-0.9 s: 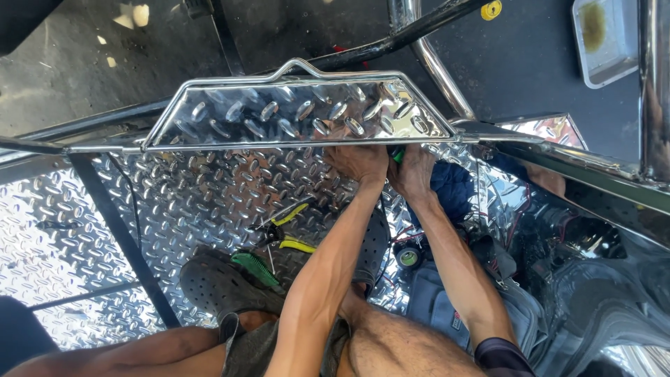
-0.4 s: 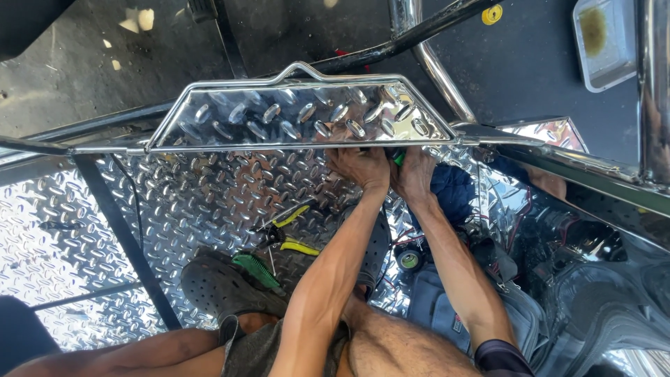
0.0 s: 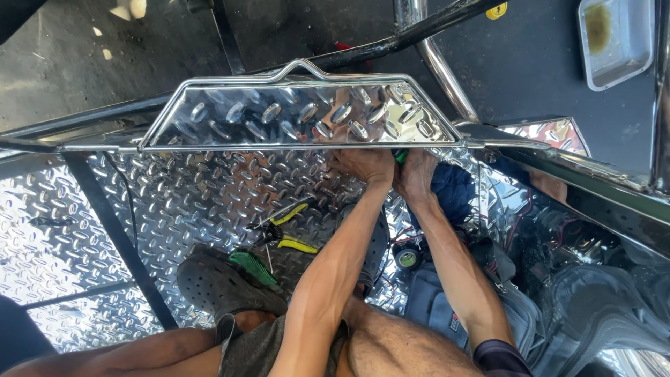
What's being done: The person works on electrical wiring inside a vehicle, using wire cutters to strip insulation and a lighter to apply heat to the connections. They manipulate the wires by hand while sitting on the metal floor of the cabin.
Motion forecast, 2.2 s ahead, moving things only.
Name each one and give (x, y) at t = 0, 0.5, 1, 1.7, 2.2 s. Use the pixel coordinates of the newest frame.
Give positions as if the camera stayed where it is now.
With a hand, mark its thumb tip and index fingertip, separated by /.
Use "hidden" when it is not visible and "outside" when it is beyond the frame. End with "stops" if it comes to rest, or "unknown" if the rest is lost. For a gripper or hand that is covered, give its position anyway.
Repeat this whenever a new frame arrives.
left hand: (373, 120)/(358, 124) (373, 146)/(361, 143) (358, 219)/(359, 215) (373, 134)/(360, 133) (370, 126)/(365, 123)

